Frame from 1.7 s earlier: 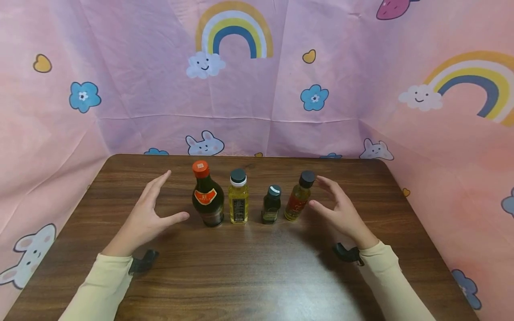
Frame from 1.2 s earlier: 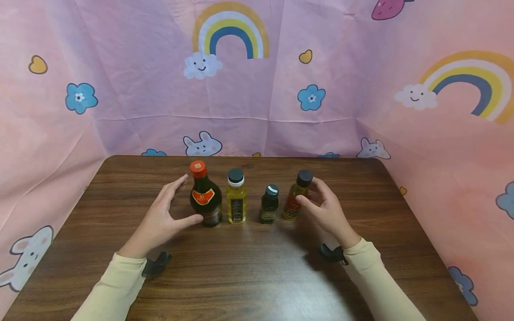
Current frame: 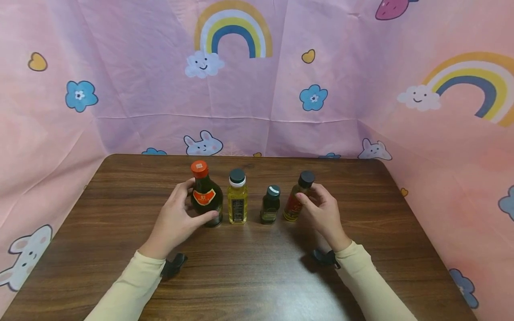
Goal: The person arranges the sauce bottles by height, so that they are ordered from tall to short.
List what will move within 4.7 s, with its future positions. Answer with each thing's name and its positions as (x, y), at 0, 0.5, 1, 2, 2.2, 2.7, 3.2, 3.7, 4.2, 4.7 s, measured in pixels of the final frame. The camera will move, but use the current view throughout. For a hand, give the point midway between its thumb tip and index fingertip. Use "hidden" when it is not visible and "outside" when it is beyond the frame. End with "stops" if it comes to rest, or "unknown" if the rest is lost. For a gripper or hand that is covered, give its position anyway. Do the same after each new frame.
large dark bottle with red cap: (206, 196) (206, 196) (207, 196) (199, 190) (197, 183) (193, 171) (195, 163) stops
left hand: (199, 195) (200, 195) (199, 196) (191, 188) (190, 183) (186, 170) (188, 161) stops

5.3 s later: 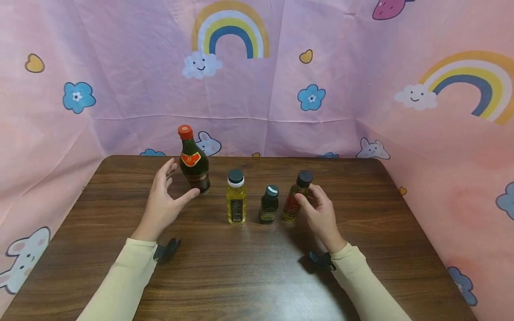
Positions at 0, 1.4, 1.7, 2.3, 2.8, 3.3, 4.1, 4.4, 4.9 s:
yellow oil bottle with black label: (236, 197) (236, 198) (236, 198) (237, 197) (236, 199) (233, 199) (227, 193) (226, 192) (224, 185)
left hand: (178, 173) (226, 193) (226, 193) (226, 194) (225, 195) (222, 193) (215, 187) (215, 186) (212, 180)

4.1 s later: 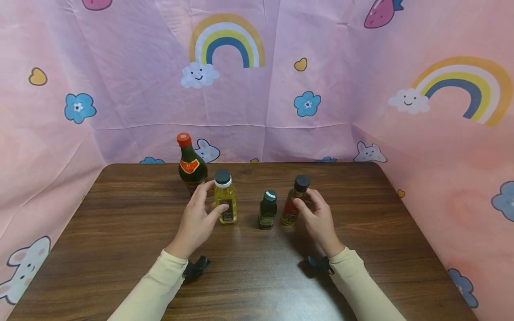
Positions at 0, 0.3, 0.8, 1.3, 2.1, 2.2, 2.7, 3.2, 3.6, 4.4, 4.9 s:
yellow oil bottle with black label: (226, 198) (225, 197) (222, 191) (224, 183) (229, 180) stops
slim bottle with red label and black cap: (295, 202) (295, 202) (295, 202) (295, 202) (295, 202) (295, 202) (295, 201) (295, 202) (293, 204) (300, 202) (289, 186)
left hand: (214, 193) (213, 191) (211, 185) (213, 177) stops
right hand: (287, 194) (287, 193) (287, 194) (287, 194) (288, 193) (288, 193) (287, 193) (287, 194) (285, 198) (294, 192) (283, 177)

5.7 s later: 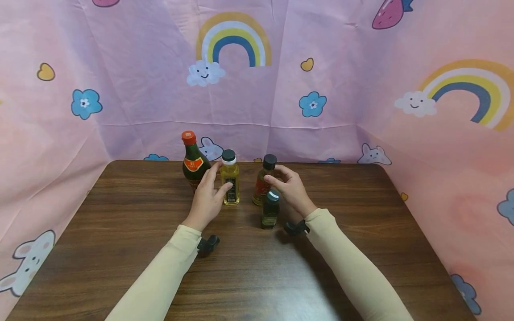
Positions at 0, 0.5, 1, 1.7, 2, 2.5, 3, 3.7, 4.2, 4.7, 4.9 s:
small dark green bottle: (271, 210) (271, 210) (271, 210) (271, 210) (270, 209) (270, 210) (270, 210) (276, 211) (285, 211) (291, 206) (294, 202)
right hand: (257, 173) (256, 172) (280, 176) (263, 202) (264, 202) (261, 204) (262, 205) (269, 206) (278, 205) (284, 199) (288, 196)

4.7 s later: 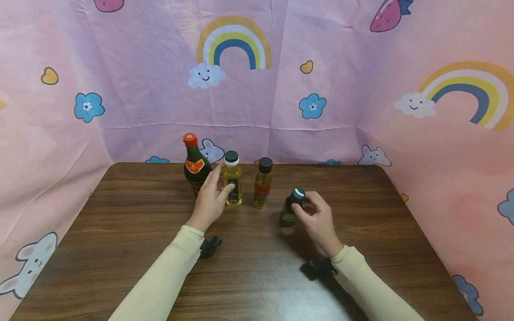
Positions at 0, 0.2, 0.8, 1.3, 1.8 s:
small dark green bottle: (292, 207) (295, 203) (297, 192) (293, 191) (291, 190)
right hand: (285, 200) (289, 197) (289, 184) (285, 183) (284, 183)

